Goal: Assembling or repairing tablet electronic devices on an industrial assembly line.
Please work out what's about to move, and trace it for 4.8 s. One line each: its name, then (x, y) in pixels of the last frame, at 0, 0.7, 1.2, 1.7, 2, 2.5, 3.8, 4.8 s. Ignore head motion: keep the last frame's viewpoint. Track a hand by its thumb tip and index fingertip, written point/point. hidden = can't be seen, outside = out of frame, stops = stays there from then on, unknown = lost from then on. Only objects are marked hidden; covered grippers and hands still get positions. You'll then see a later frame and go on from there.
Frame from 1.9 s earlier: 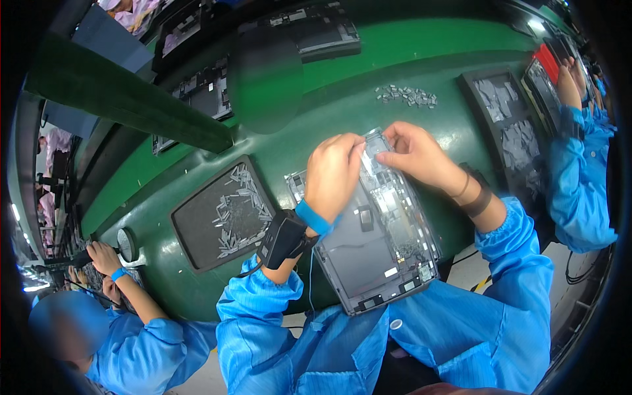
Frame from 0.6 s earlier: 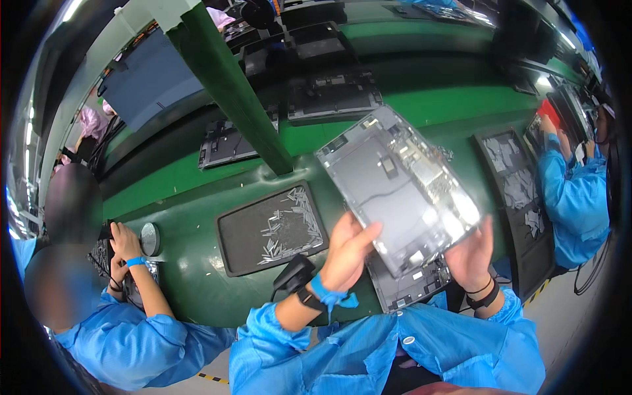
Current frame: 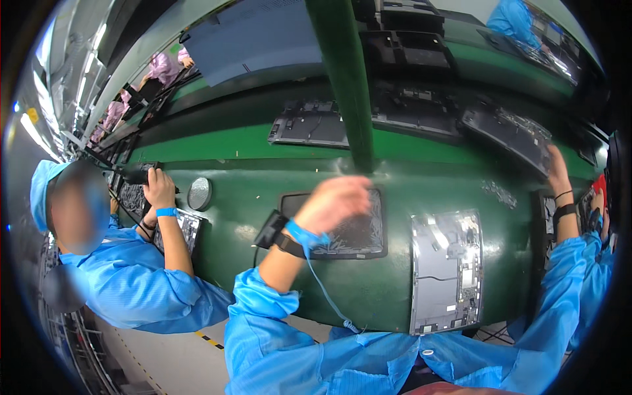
open tablet chassis: (506, 136) (495, 139) (491, 133) (482, 138) (477, 136) (454, 132) stops
open tablet chassis: (415, 111) (415, 111) (404, 111) (396, 106) (392, 105) (465, 182) (444, 271) (444, 271)
left hand: (357, 183)/(368, 179) (332, 202)/(330, 190) (394, 118)/(389, 119) (386, 113)/(378, 121) (385, 107)/(374, 113) (428, 189)/(426, 176) (355, 255)/(359, 249) (330, 247)/(332, 241)
right hand: (547, 145)/(542, 144) (528, 135)/(531, 131) (477, 122)/(477, 110) (451, 115)/(460, 106) (454, 111)/(458, 105) (509, 161)/(493, 147) (475, 256)/(474, 247) (486, 211)/(483, 185)

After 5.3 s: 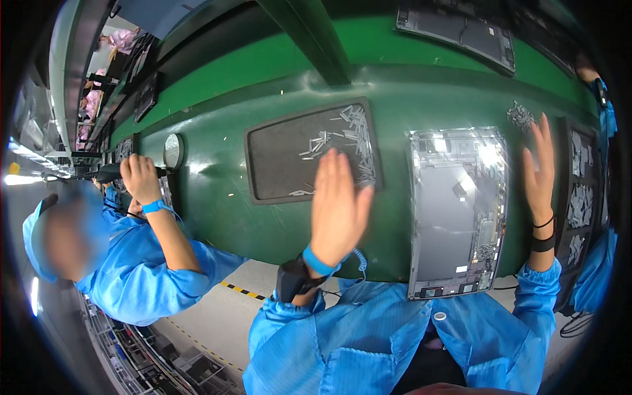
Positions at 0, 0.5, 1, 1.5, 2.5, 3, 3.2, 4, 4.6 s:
thin gray strip: hidden hidden hidden (325, 130) (447, 199) (460, 198) (460, 198) (459, 191) (465, 188)
small gray pad: hidden hidden hidden (513, 123) (517, 158) (497, 143) (495, 140) (497, 142) hidden
left hand: (364, 188)/(340, 156) (353, 187)/(355, 181) (347, 152)/(351, 141) (323, 142)/(326, 130) (439, 201)/(441, 191) (449, 203)/(453, 194) (449, 202)/(452, 193) (448, 196)/(453, 183) (457, 194)/(455, 161)
right hand: (530, 149)/(533, 123) (538, 155)/(535, 138) (543, 156)/(541, 145) (515, 132)/(517, 131) (520, 162)/(518, 153) (498, 149)/(501, 144) (496, 147)/(497, 139) (503, 150)/(503, 143) (500, 185)/(498, 172)

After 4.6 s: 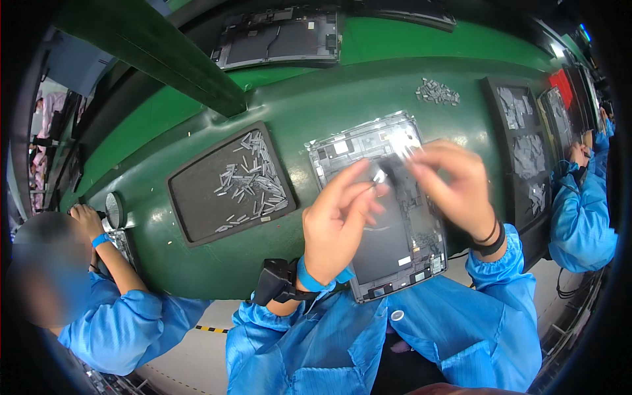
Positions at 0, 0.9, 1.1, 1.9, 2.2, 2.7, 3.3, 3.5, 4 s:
thin gray strip: (376, 184) (400, 175) (379, 125) (389, 121) (388, 122) (406, 124) (388, 121) stops
left hand: (368, 192)/(358, 159) (387, 185)/(402, 152) (369, 137)/(371, 123) (378, 134)/(379, 124) (381, 133)/(384, 121) (397, 131)/(398, 119) (375, 128)/(377, 117) (381, 132)/(383, 124) (381, 132)/(382, 126)
right hand: (415, 169)/(408, 157) (413, 181)/(416, 172) (414, 140)/(418, 131) (411, 137)/(413, 133) (404, 134)/(405, 131) (415, 123)/(407, 117) (410, 133)/(415, 130) (410, 131)/(415, 132) (402, 127)/(403, 124)

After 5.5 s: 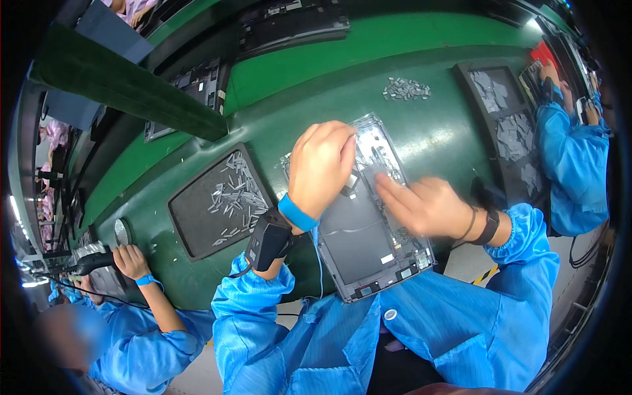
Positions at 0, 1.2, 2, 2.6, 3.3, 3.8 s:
open tablet chassis: (359, 208) (359, 208) (355, 212) (340, 224) (287, 88) (224, 59)
open tablet chassis: (293, 27) (293, 27) (293, 27) (259, 28) outside (416, 45)
left hand: (351, 140)/(351, 133) (354, 137)/(355, 130) (325, 246)/(312, 221) (309, 258)/(306, 225) (297, 102)/(299, 97) (318, 34)/(325, 44)
right hand: (402, 202)/(389, 188) (393, 162)/(382, 145) (408, 216)/(410, 179) (295, 38)/(312, 28) outside (463, 98)/(460, 83)

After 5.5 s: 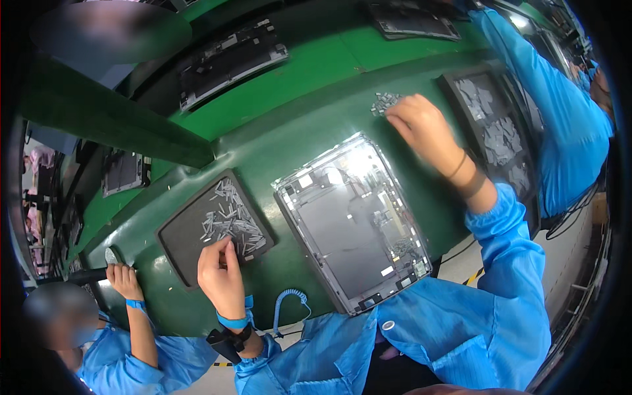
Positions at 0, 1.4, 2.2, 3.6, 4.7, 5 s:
thin gray strip: (229, 238) (223, 219) (338, 206) (358, 201) (342, 151) (353, 147)
small gray pad: (386, 114) (369, 138) (371, 142) hidden hidden hidden
left hand: (228, 247)/(227, 243) (221, 224)/(218, 219) (329, 218)/(332, 203) (349, 211)/(337, 182) (344, 151)/(344, 145) (349, 154)/(349, 148)
right hand: (392, 123)/(392, 119) (379, 146)/(379, 141) (379, 150)/(376, 138) (366, 197)/(358, 189) (368, 149)/(374, 145) (364, 144)/(366, 140)

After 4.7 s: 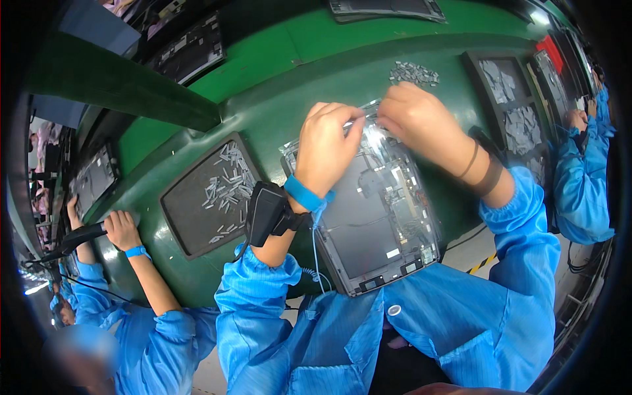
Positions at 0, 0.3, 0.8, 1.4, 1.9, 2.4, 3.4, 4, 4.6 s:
left hand: (357, 120)/(358, 114) (363, 124)/(363, 118) (363, 128)/(363, 122) (358, 178)/(354, 161) (372, 182)/(369, 166) (375, 177)/(373, 151) (376, 156)/(368, 127) (359, 125)/(360, 116) (366, 124)/(363, 119)
right hand: (383, 120)/(391, 117) (380, 115)/(382, 111) (386, 122)/(390, 120) (398, 136)/(391, 125) (411, 180)/(407, 170) (399, 173)/(394, 151) (416, 184)/(403, 175) (402, 153)/(395, 140) (406, 164)/(389, 135)

